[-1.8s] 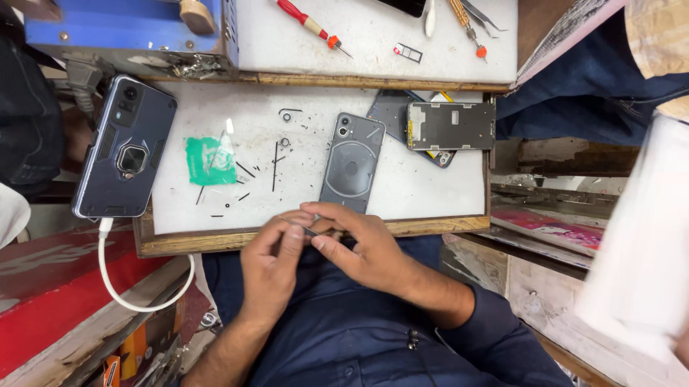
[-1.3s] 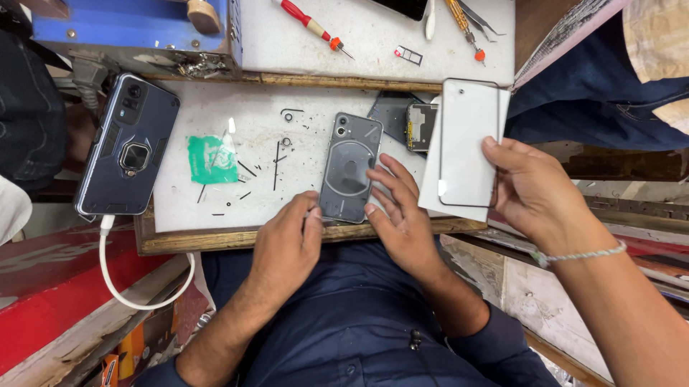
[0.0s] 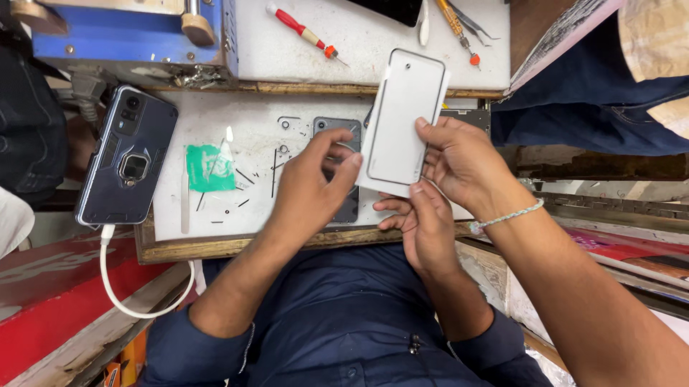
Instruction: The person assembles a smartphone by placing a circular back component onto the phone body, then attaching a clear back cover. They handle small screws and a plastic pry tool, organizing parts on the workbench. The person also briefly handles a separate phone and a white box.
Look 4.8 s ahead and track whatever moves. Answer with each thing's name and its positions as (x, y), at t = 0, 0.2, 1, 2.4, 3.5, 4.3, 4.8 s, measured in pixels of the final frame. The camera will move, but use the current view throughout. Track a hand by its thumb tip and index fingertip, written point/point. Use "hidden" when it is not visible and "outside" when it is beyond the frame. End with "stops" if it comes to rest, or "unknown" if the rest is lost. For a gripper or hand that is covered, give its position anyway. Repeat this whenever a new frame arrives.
clear glass cover with black border: (406, 118) (393, 129) (353, 158) (326, 207) (329, 171) (339, 168) (341, 168)
white paper sleeve: (401, 129) (389, 136) (482, 53) (466, 73) stops
left hand: (355, 160)/(347, 135) (368, 159)/(364, 151) (303, 185)/(305, 165) (260, 221)/(332, 203) (318, 210)/(300, 175) (339, 213)/(320, 179) (341, 217)/(324, 184)
right hand: (418, 184)/(395, 177) (400, 197)/(384, 192) (482, 110)/(482, 82) (368, 215)/(360, 210) (377, 174)/(375, 141) (364, 175)/(350, 146) (364, 173)/(354, 148)

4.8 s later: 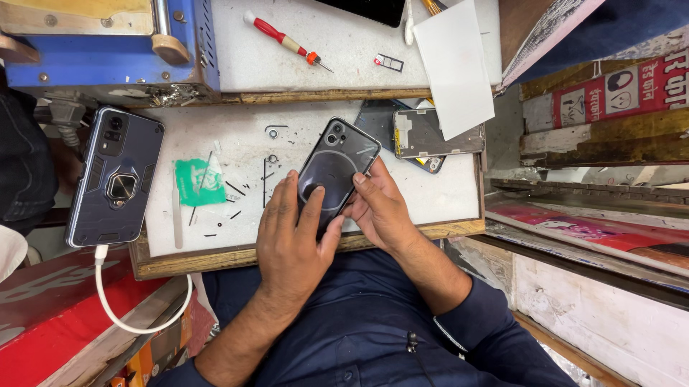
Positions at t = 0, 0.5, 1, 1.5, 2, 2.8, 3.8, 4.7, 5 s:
gray smartphone with circular back pattern: (335, 172) (335, 177) (337, 179) (329, 200) (325, 218) (325, 206) (325, 208) (341, 212) (341, 211)
clear glass cover with black border: (335, 172) (336, 176) (337, 179) (330, 200) (326, 218) (325, 206) (326, 209) (342, 212) (343, 211)
left hand: (338, 221)/(318, 189) (289, 223)/(288, 194) (291, 225)/(290, 197) (293, 207)/(295, 186) (308, 192)/(308, 177) (282, 210)/(276, 187) (300, 199)/(307, 191) (329, 227)/(320, 201) (327, 225)/(318, 200)
right hand: (359, 175)/(348, 150) (366, 174)/(354, 146) (357, 184)/(358, 150) (349, 202)/(343, 169) (346, 215)/(336, 182) (344, 206)/(338, 169) (344, 200)/(332, 168) (356, 200)/(337, 169) (358, 202)/(340, 169)

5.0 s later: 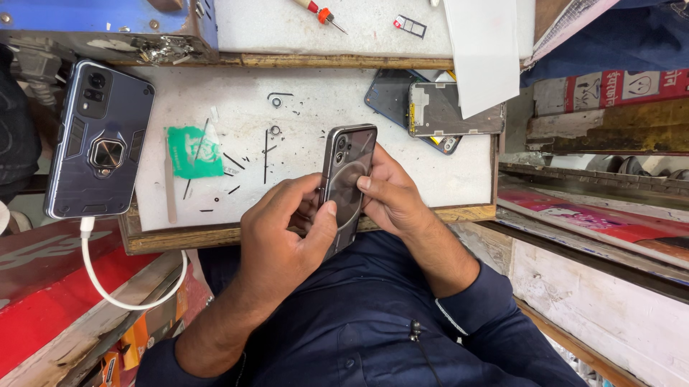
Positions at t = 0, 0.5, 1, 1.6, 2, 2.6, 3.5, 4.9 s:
gray smartphone with circular back pattern: (347, 190) (338, 191) (334, 192) (328, 191) (245, 194) (332, 188) (334, 152) (335, 145)
clear glass cover with black border: (348, 190) (338, 191) (334, 192) (328, 191) (245, 194) (332, 188) (334, 152) (335, 145)
small black camera ring with bent strip: (276, 102) (276, 102) (276, 102) (276, 102) (276, 102) (276, 102) (276, 102) (301, 173)
left hand: (331, 204)/(322, 177) (314, 201)/(308, 174) (306, 201)/(304, 175) (299, 197)/(301, 175) (212, 196)/(223, 175) (311, 190)/(315, 175) (276, 126)/(271, 109) (288, 173)/(303, 168)
right hand: (363, 181)/(346, 145) (357, 187)/(347, 143) (353, 191)/(346, 150) (349, 193)/(340, 150) (352, 186)/(325, 162) (361, 161)/(360, 113) (351, 170)/(340, 152) (314, 169)/(304, 152)

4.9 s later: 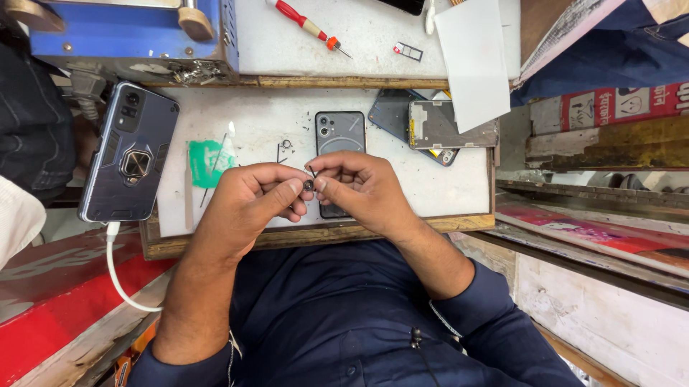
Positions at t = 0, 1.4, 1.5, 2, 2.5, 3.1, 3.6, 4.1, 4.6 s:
small black camera ring with bent strip: (309, 185) (314, 211) (314, 211) (313, 198) (307, 191) hidden hidden hidden hidden
left hand: (296, 185)/(310, 181) (305, 211)/(317, 213) (306, 211)/(319, 211) (306, 202)/(307, 181) (306, 196)/(298, 185) (282, 169)/(282, 154) outside (93, 18)/outside (107, 47)/outside
right hand: (320, 182)/(311, 166) (323, 210)/(314, 199) (326, 211)/(316, 201) (329, 196)/(321, 186) (326, 194)/(318, 191) (338, 184)/(328, 175) (375, 160)/(368, 152) (373, 164)/(365, 157) (370, 164)/(362, 157)

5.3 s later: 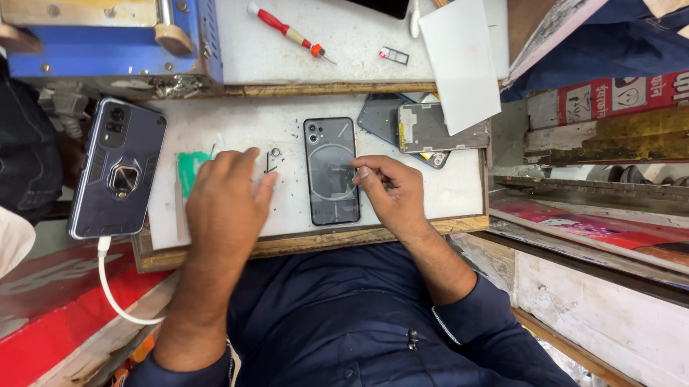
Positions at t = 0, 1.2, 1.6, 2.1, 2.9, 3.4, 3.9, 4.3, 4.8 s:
small black camera ring with long straight strip: (276, 152) (265, 184) (280, 194) (288, 190) (290, 190) (291, 194) (293, 186) stops
green and clear plastic film: (193, 170) (162, 167) (197, 165) stops
left hand: (276, 178)/(254, 149) (246, 180)/(248, 174) (265, 189)/(268, 181) (284, 193)/(281, 184) (286, 192)/(282, 184) (289, 197)/(280, 191) (282, 199)/(282, 185) (289, 201)/(293, 192) (275, 186)/(274, 174)
right hand: (363, 171)/(356, 163) (299, 191)/(291, 176) (287, 197)/(290, 185) (298, 193)/(301, 187) (299, 193)/(305, 187) (300, 195)/(309, 184) (308, 187)/(307, 179) stops

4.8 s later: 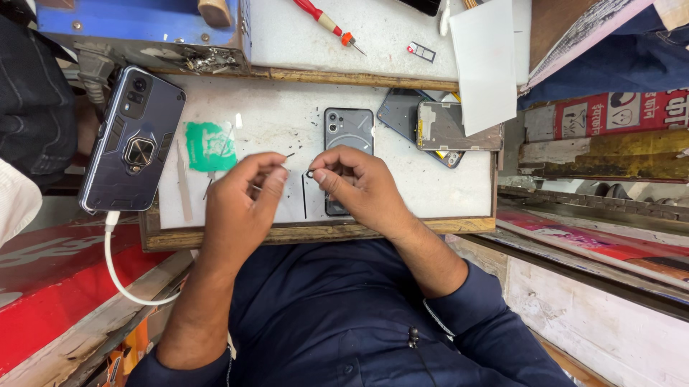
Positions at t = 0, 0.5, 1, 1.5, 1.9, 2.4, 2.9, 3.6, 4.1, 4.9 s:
small black camera ring with long straight strip: (310, 174) (311, 187) (315, 192) (319, 195) (323, 196) (317, 200) (324, 204) stops
left hand: (285, 174)/(285, 162) (302, 187)/(301, 181) (309, 190)/(307, 186) (314, 202)/(309, 188) (313, 203)/(312, 189) (311, 207)/(307, 194) (318, 221)/(311, 204) (302, 224)/(310, 212) (312, 223)/(312, 208) (309, 218)/(307, 206)
right hand: (317, 176)/(314, 171) (318, 191)/(316, 186) (324, 197)/(318, 191) (328, 197)/(324, 191) (332, 197)/(324, 190) (325, 200)/(319, 195) (333, 198)/(326, 197) (336, 210)/(331, 195) (336, 208)/(336, 208) (335, 206)/(329, 199)

